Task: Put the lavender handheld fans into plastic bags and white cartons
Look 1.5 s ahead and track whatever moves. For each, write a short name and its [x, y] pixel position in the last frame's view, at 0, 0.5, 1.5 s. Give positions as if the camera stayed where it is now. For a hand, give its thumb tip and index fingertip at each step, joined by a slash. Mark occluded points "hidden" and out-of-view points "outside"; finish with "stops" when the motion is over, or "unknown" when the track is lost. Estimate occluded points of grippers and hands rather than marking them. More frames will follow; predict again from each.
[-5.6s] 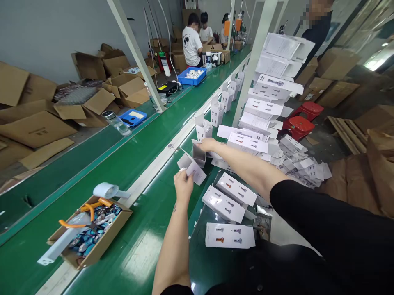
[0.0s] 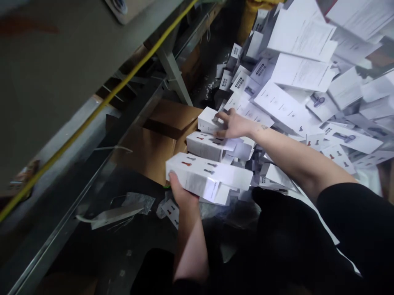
left hand: [170, 172]/[179, 159] [192, 124]/[189, 131] [198, 184]/[206, 185]
right hand: [214, 133]/[216, 116] [223, 94]/[219, 108] [211, 124]/[216, 110]

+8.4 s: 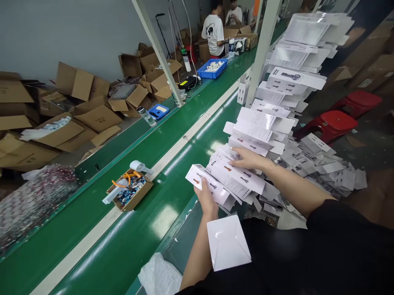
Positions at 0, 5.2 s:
left hand: [202, 179]/[199, 178] [235, 204]/[236, 205]
right hand: [231, 163]/[230, 148] [247, 178]/[246, 180]

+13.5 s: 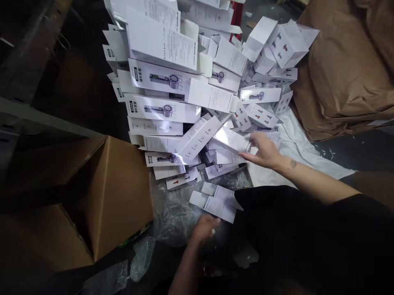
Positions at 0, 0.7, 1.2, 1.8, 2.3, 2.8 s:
white carton with fan picture: [217, 205] [198, 206] [211, 203] [211, 203] hidden hidden
white carton: [233, 143] [229, 176] [227, 200] [227, 200] hidden hidden
pair of white cartons: hidden [231, 154] [228, 154] [246, 174] [224, 226] [220, 214]
left hand: [219, 210]/[215, 215] [202, 220]/[185, 217] [212, 218]/[197, 219] [175, 195]/[177, 197] [216, 225]/[198, 215] [189, 215]/[199, 207]

